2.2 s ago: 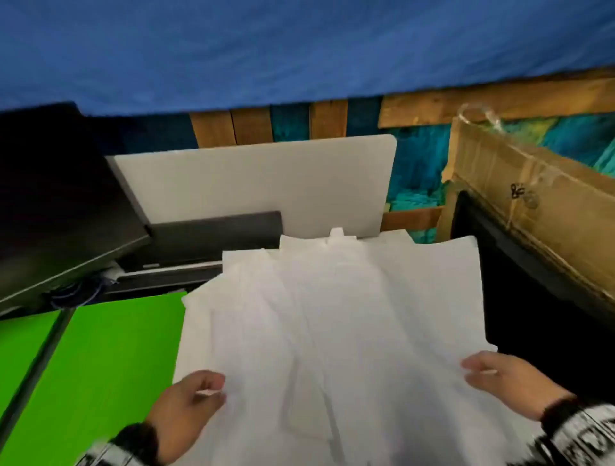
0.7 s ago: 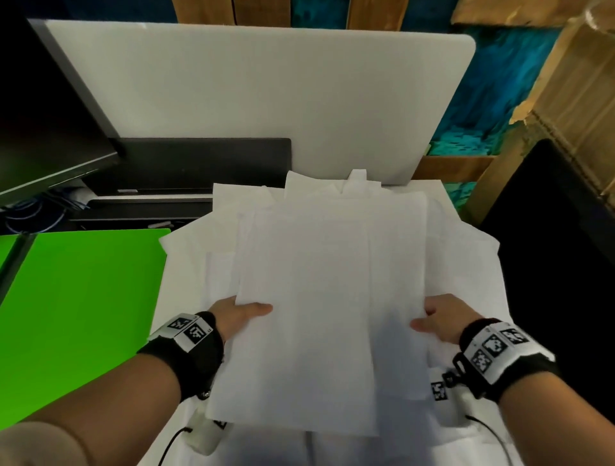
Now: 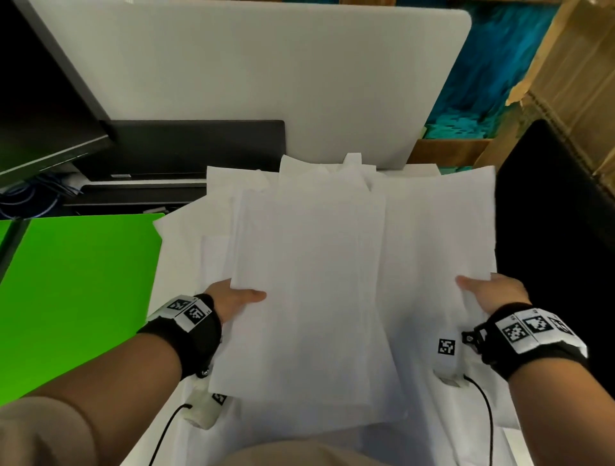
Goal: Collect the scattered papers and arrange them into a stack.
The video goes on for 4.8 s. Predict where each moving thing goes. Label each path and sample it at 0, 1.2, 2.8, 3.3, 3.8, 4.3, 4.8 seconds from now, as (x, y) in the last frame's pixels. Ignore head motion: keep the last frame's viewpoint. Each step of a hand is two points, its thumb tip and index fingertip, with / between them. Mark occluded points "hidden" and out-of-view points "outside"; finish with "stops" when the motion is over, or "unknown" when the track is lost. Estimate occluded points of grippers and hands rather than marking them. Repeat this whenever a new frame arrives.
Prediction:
stack of white papers: (312, 298) (299, 299) (308, 306) (308, 299) (308, 292) (309, 286) (298, 298)
left hand: (272, 297)/(262, 289) (262, 280)/(245, 283) (270, 299)/(263, 291) unknown
right hand: (454, 278)/(475, 280) (484, 201)/(494, 190) (414, 286)/(434, 282) unknown

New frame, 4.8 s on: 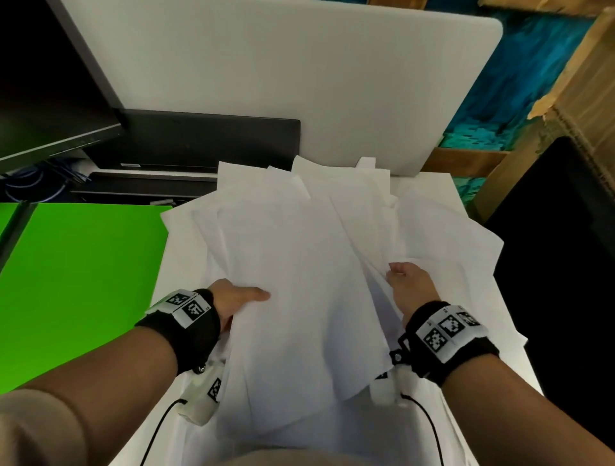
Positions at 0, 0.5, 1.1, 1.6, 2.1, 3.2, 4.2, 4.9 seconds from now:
stack of white papers: (303, 303) (316, 303) (320, 300) (318, 306) (321, 328) (320, 305) (324, 282) (343, 288)
left hand: (278, 299)/(263, 297) (271, 299)/(259, 302) (273, 299)/(258, 302) (274, 301)/(259, 303) (281, 298)/(262, 303) (269, 304)/(262, 293) (293, 298)/(287, 278) (269, 266)/(243, 266)
right hand: (391, 271)/(390, 266) (477, 287)/(489, 294) (445, 308)/(458, 300) (549, 244)/(548, 243) outside (421, 237)/(424, 238) (372, 292)/(376, 288) (401, 282)/(410, 284)

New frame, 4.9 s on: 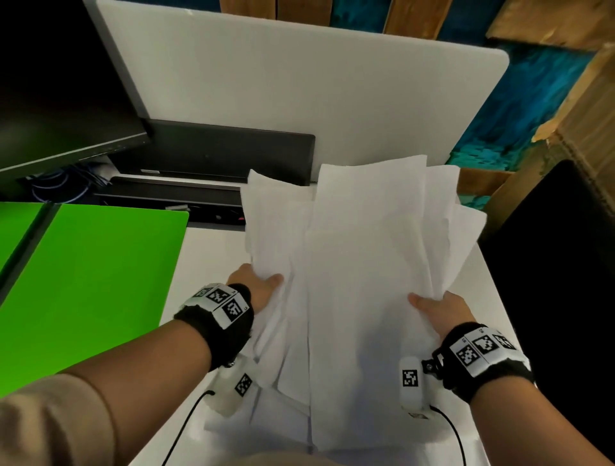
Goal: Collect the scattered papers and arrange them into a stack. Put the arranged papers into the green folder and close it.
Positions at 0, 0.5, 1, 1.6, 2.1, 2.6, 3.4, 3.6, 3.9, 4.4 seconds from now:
stack of white papers: (351, 298) (359, 307) (365, 315) (355, 302) (389, 177) (413, 141) (423, 187) (430, 241) (486, 153) (452, 239)
left hand: (280, 273)/(254, 272) (327, 297)/(298, 281) (339, 309)/(309, 280) (302, 297)/(288, 270) (309, 196)/(312, 185) (306, 205)/(290, 180) (316, 202)/(312, 156) (336, 246)/(337, 170) (369, 174)/(384, 143) (334, 196)/(348, 164)
right hand: (408, 293)/(416, 296) (407, 302)/(444, 292) (404, 311)/(424, 303) (394, 309)/(402, 304) (431, 222)/(458, 219) (454, 221)/(473, 214) (496, 216)/(527, 199) (554, 283)/(533, 209) (538, 207)/(574, 178) outside

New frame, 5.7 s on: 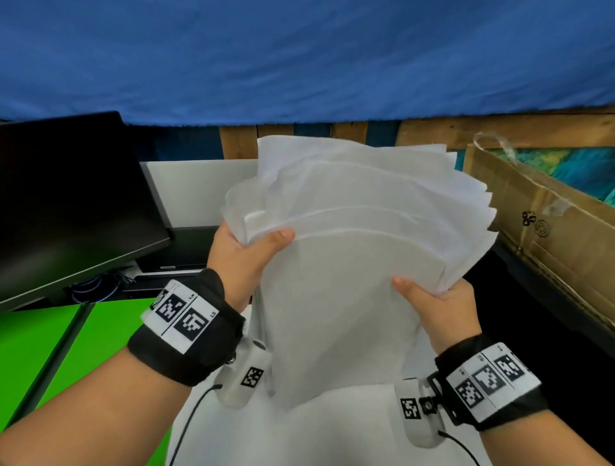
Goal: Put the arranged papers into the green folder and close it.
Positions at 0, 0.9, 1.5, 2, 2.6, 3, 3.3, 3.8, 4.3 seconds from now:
stack of white papers: (351, 264) (353, 273) (355, 275) (367, 305) (365, 308) (372, 306) (372, 304) (366, 299) (366, 291)
left hand: (289, 226)/(280, 194) (304, 186)/(289, 162) (320, 306)/(308, 280) (309, 298)/(305, 264) (318, 298)/(317, 260) (323, 294)/(319, 253) (326, 294)/(322, 257) (312, 259)/(307, 237) (318, 258)/(305, 217)
right hand: (395, 279)/(405, 266) (395, 273)/(405, 264) (385, 273)/(407, 246) (428, 274)/(471, 209) (439, 252)/(449, 216) (481, 241)/(473, 243) (458, 226)/(463, 222) (435, 322)/(435, 236) (421, 284)/(444, 261)

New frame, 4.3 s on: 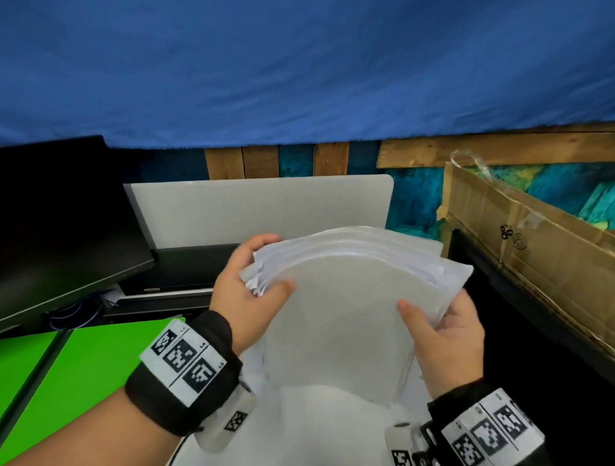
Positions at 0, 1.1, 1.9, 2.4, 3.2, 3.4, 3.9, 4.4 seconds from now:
stack of white papers: (346, 309) (342, 293) (339, 315) (341, 320) (317, 316) (334, 313) (356, 277) (339, 280)
left hand: (297, 277)/(283, 237) (289, 261)/(272, 233) (299, 270)/(285, 228) (291, 262)/(275, 244) (296, 288)/(283, 303) (318, 291)/(306, 299) (259, 291)/(257, 268) (254, 293)/(246, 273)
right hand: (401, 300)/(422, 277) (395, 268)/(406, 256) (398, 265)/(435, 228) (388, 279)/(423, 229) (380, 277)/(432, 206) (372, 278)/(377, 275) (441, 264)/(444, 254) (423, 297)/(432, 279)

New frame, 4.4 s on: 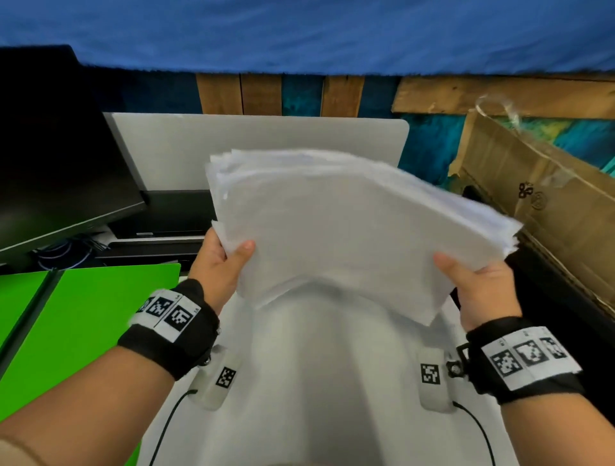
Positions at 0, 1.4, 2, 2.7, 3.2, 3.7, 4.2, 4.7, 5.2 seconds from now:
stack of white papers: (346, 231) (335, 287) (338, 288) (336, 269) (335, 268) (330, 277) (328, 278) (333, 280) (332, 281)
left hand: (253, 240)/(245, 219) (259, 240)/(251, 237) (280, 273)/(269, 252) (262, 228)/(251, 219) (248, 221)/(253, 225) (278, 253)/(270, 240) (268, 270)/(251, 257) (247, 240)/(252, 240) (249, 244)/(254, 247)
right hand: (436, 253)/(448, 234) (444, 244)/(432, 249) (405, 285)/(411, 268) (422, 235)/(432, 233) (428, 236)/(434, 234) (400, 279)/(401, 257) (392, 285)/(405, 281) (426, 254)/(421, 258) (434, 251)/(427, 254)

